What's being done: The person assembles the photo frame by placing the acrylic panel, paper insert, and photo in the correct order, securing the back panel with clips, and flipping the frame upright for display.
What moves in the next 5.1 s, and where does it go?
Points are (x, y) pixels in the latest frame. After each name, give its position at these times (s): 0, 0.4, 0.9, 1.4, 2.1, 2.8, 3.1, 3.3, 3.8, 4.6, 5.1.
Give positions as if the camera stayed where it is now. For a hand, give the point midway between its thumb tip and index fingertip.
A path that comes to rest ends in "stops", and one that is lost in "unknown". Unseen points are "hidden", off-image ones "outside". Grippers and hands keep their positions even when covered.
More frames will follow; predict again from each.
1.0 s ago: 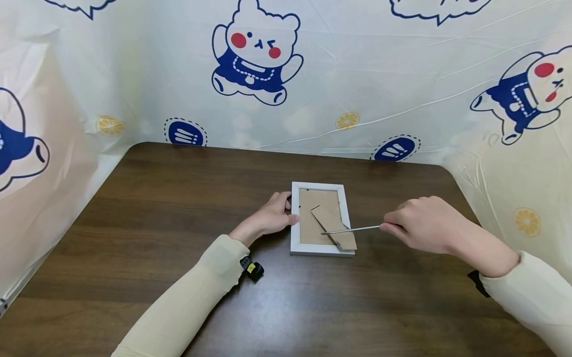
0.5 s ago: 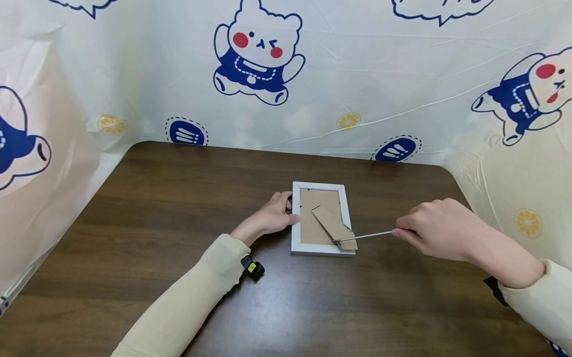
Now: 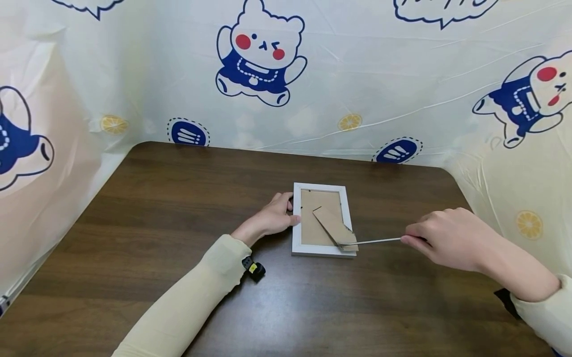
screwdriver with black and yellow handle: (402, 239) (402, 237) (404, 238) (414, 249) (408, 253) (399, 249) (398, 248) (396, 246) (390, 243) (396, 242) (395, 243)
right hand: (405, 245) (406, 244) (407, 246) (415, 258) (412, 262) (403, 258) (402, 256) (400, 254) (387, 251) stops

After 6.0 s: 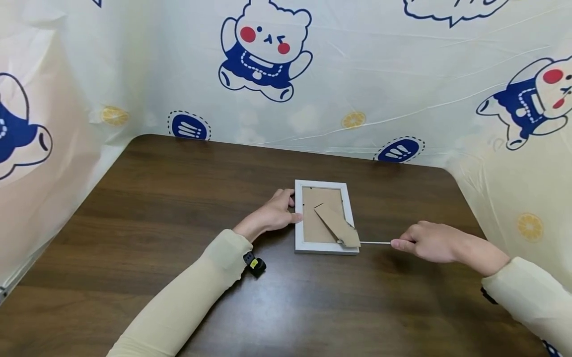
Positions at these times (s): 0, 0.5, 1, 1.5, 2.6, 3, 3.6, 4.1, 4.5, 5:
screwdriver with black and yellow handle: (391, 243) (418, 235) (413, 215) (400, 208) (392, 216) (392, 216) (391, 212) (389, 211) (386, 210) (384, 208)
right hand: (386, 251) (410, 240) (405, 223) (389, 212) (383, 220) (381, 220) (381, 219) (386, 220) (385, 217) (388, 215)

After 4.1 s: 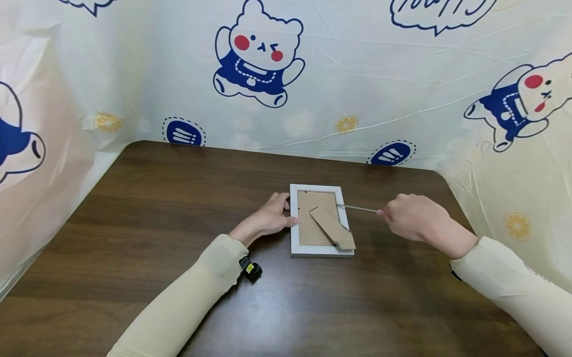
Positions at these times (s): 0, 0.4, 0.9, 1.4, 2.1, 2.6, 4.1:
screwdriver with black and yellow handle: (382, 212) (379, 211) (377, 210) (375, 210) (388, 198) (398, 201) (391, 201)
right hand: (379, 222) (378, 219) (381, 217) (380, 216) (385, 207) (387, 206) (383, 204)

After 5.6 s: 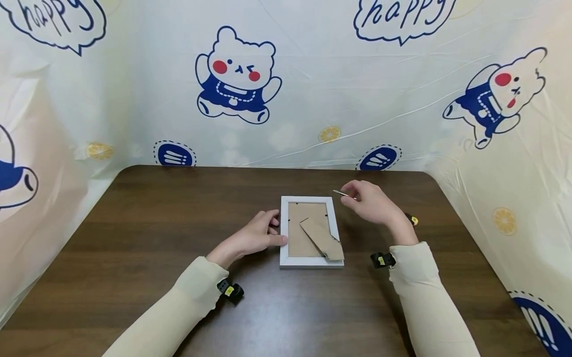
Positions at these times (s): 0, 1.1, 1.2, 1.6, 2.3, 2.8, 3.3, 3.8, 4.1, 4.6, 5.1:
white photo frame: (310, 231) (311, 231) (310, 231) (305, 225) (293, 214) (289, 208) (288, 204) (293, 205) (297, 206) (305, 208) (311, 213)
left hand: (274, 225) (281, 240) (280, 239) (278, 231) (266, 211) (261, 203) (267, 204) (279, 211) (286, 215) (296, 224) (302, 236)
right hand: (335, 196) (319, 205) (318, 205) (316, 203) (320, 190) (319, 186) (319, 185) (320, 181) stops

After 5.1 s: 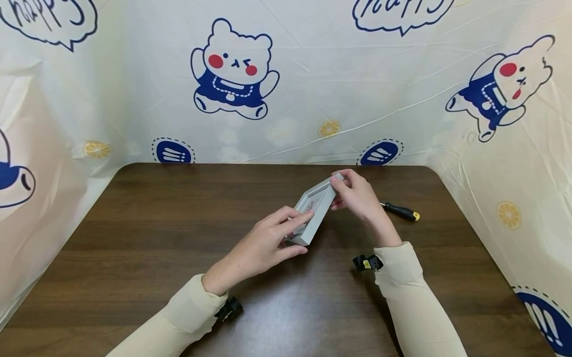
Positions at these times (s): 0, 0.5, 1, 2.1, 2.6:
white photo frame: (310, 210) (309, 216) (308, 218) (305, 219) (302, 219)
left hand: (301, 233) (289, 227) (282, 229) (274, 234) (272, 234)
right hand: (323, 177) (328, 181) (329, 186) (323, 194) (318, 195)

